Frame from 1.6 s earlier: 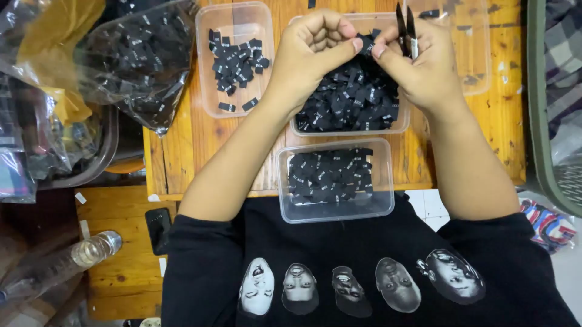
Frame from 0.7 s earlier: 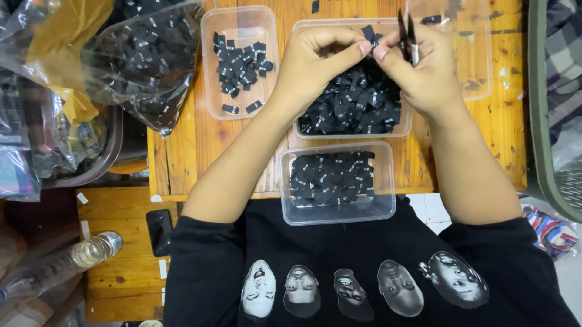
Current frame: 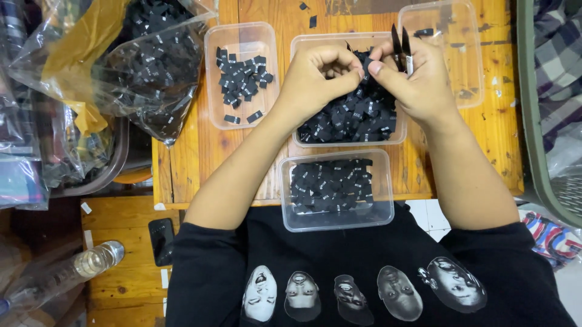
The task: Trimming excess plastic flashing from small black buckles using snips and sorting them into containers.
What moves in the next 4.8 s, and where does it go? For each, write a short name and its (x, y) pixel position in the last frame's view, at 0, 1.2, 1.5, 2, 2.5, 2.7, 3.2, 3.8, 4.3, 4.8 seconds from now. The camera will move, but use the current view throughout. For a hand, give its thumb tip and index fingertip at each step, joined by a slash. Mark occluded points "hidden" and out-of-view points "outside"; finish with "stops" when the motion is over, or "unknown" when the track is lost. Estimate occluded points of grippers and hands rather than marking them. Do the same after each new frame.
black thread snips: (404, 53) (383, 64) stops
small black tag with white print: (366, 65) (366, 53) stops
left hand: (363, 74)/(362, 74) (360, 60)/(367, 54) stops
right hand: (370, 64)/(373, 60) (392, 46)/(370, 84) (392, 45)/(373, 83) (388, 48)/(377, 86) (388, 48)/(380, 87) stops

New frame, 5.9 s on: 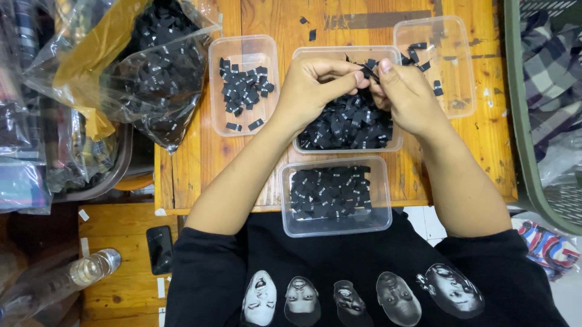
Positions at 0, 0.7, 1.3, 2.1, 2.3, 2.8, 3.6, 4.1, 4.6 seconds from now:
black thread snips: (375, 77) (407, 62) (396, 112) (364, 127) (361, 126) (393, 91) (407, 66) stops
left hand: (360, 78)/(365, 72) (360, 78)/(368, 77) (339, 54)/(354, 51) (337, 53)/(354, 53) (339, 54)/(355, 55) (353, 56)/(362, 54) (363, 74)/(361, 56) (356, 63)/(361, 55) (367, 76)/(368, 52)
right hand: (382, 63)/(382, 99) (368, 70)/(370, 73) (365, 127)/(359, 125) (350, 131)/(331, 112) (348, 129)/(330, 116) (351, 104)/(355, 95) (370, 63)/(369, 61) (373, 64)/(370, 58) (363, 71)/(364, 60)

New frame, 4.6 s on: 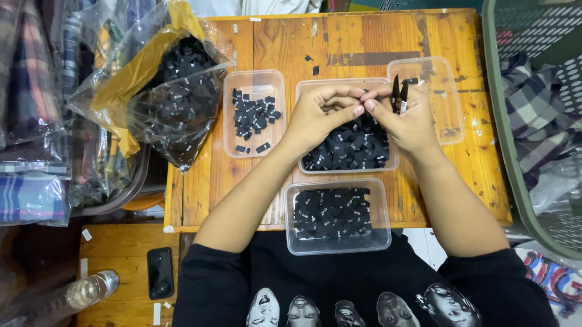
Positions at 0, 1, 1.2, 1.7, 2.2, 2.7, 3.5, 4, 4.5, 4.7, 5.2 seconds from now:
black thread snips: (400, 98) (401, 95) (402, 94) (403, 93) (374, 102) (373, 103) (374, 104) (374, 104) (374, 104) (374, 104) (393, 90)
small black tag with white print: (363, 103) (361, 99) (363, 98) (364, 97) (359, 92) (362, 91) stops
left hand: (363, 107)/(364, 88) (359, 100)/(358, 83) (354, 99)/(353, 84) (359, 102)/(359, 91) (355, 95)/(358, 88) (357, 95)/(358, 88) (358, 96)/(359, 88) stops
right hand: (360, 103)/(361, 94) (364, 100)/(368, 91) (368, 99)/(368, 94) (373, 90)/(373, 89) (381, 91)/(358, 120) (378, 86)/(366, 122) (378, 87)/(371, 125) (379, 87)/(371, 123) (380, 87)/(371, 125) (381, 86)/(372, 125) (378, 89)/(367, 88)

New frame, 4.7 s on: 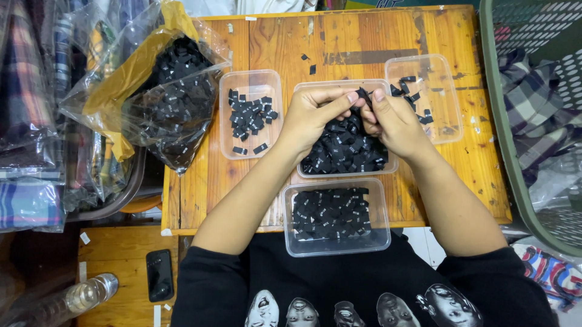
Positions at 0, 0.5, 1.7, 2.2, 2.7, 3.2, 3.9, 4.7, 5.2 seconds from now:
black thread snips: (372, 104) (391, 90) (382, 104) (392, 96) (398, 91) stops
left hand: (355, 97)/(357, 88) (353, 97)/(357, 92) (354, 99)/(358, 96) (361, 106)/(365, 102) (354, 102)/(358, 96) (361, 106)/(359, 97) (356, 99)/(359, 91) (357, 107)/(356, 89) (268, 85)/(274, 77)
right hand: (379, 86)/(370, 125) (376, 88)/(365, 88) (351, 106)/(357, 101) (359, 98)/(362, 92) (371, 94)/(372, 96) stops

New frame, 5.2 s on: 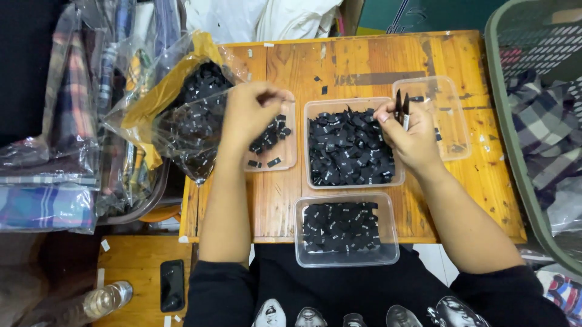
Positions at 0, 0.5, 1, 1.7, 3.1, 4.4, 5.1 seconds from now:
black thread snips: (403, 111) (393, 114) (391, 117) (393, 118) (394, 114) (392, 120) (379, 123)
left hand: (281, 105)/(287, 97) (318, 134)/(315, 123) (343, 137)/(343, 130) (351, 132)/(351, 140) (353, 130)/(354, 137) (362, 139)/(361, 131) (355, 119)/(359, 117)
right hand: (377, 114)/(377, 114) (368, 116)/(370, 115) (365, 118)/(367, 117) (366, 123)/(366, 117) (369, 112)/(368, 110) (364, 123)/(365, 118) (387, 108)/(366, 135)

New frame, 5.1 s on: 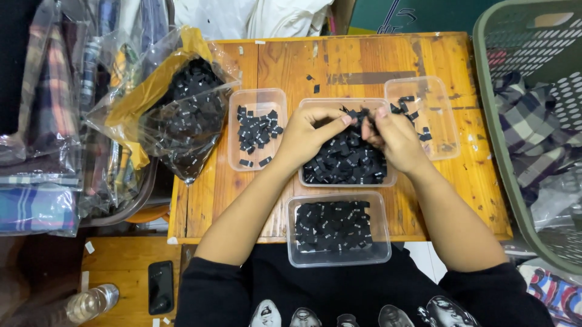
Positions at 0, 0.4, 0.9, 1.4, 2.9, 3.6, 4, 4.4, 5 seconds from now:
right hand: (380, 107)/(360, 134) (367, 110)/(360, 146) (370, 110)/(366, 148) (371, 109)/(369, 147) (370, 108)/(368, 145) (369, 108)/(370, 147) (370, 109)/(368, 148) (370, 109)/(370, 147) (355, 121)/(355, 120)

